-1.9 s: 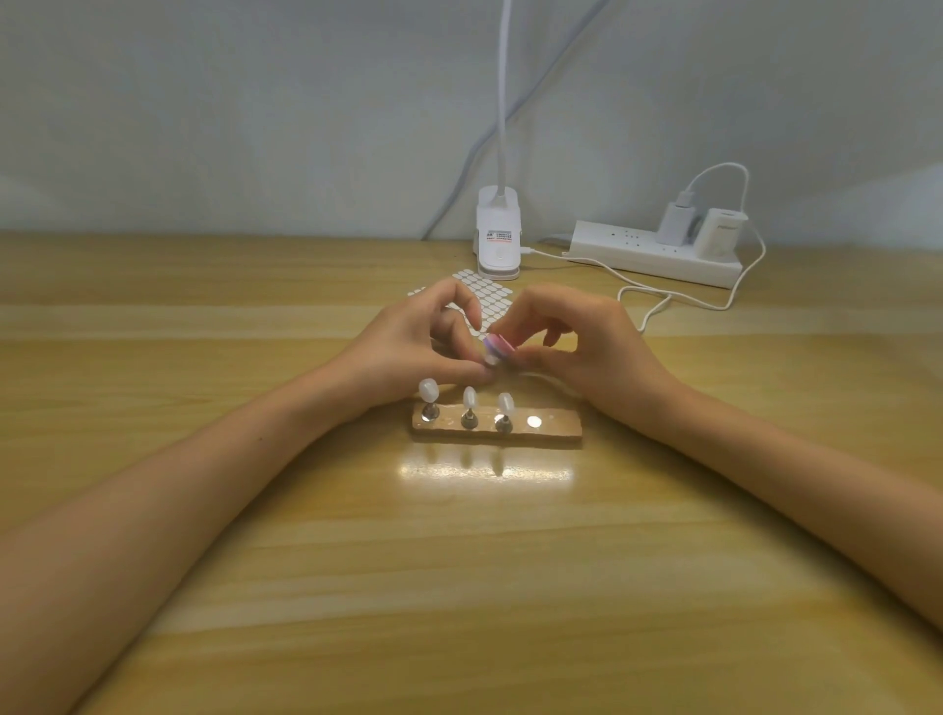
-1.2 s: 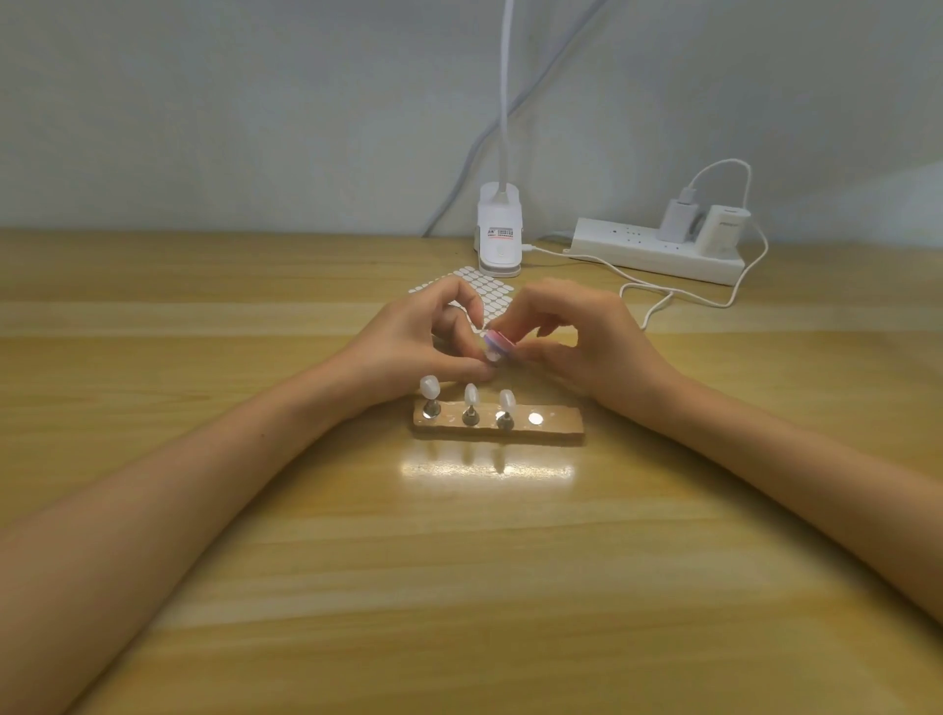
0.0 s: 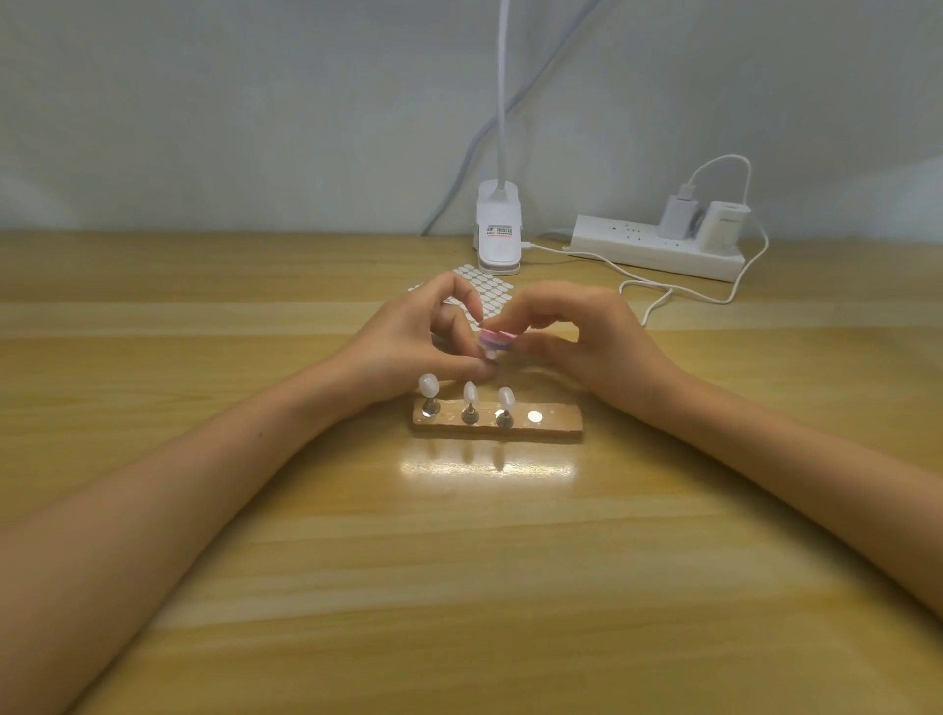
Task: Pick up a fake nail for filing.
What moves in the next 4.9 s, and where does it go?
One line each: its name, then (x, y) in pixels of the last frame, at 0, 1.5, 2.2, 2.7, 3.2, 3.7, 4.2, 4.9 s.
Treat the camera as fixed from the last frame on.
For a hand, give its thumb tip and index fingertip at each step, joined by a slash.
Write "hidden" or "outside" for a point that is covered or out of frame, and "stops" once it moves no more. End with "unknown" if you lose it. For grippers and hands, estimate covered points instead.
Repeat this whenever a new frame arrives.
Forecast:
pink nail buffer block: (497, 339) (498, 344) (519, 334) (504, 342) (544, 334) (512, 320) (492, 342) (499, 320)
left hand: (491, 374)/(480, 325) (494, 372)/(486, 324) (493, 373)/(483, 322) (493, 373)/(483, 320) (486, 375)/(490, 293) (479, 376)/(480, 296) (482, 375)/(482, 305) (481, 379)/(481, 309)
right hand: (502, 345)/(495, 334) (498, 348)/(499, 339) (517, 335)/(506, 304) (505, 347)/(498, 325) (533, 340)/(520, 317) (509, 319)/(507, 302) (506, 346)/(505, 322) (504, 328)/(500, 301)

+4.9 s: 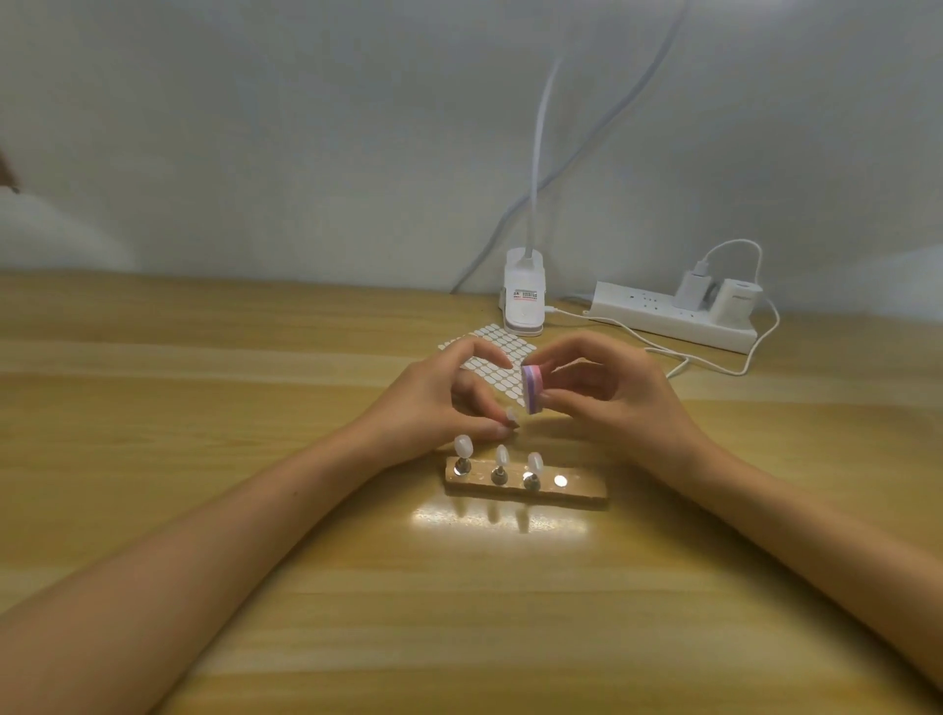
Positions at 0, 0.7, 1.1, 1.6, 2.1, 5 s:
pink nail buffer block: (532, 388) (526, 388) (561, 391) stops
fake nail on small metal stand: (513, 417) (515, 418) (520, 427) (547, 437) (562, 468) hidden
left hand: (508, 438)/(511, 371) (511, 434)/(503, 376) (507, 437)/(514, 363) (475, 378)/(474, 327) (479, 362)/(481, 333) (712, 485)/(739, 403)
right hand: (535, 393)/(531, 367) (531, 396)/(531, 372) (534, 418)/(516, 385) (552, 435)/(533, 429) (554, 483)/(528, 463) outside

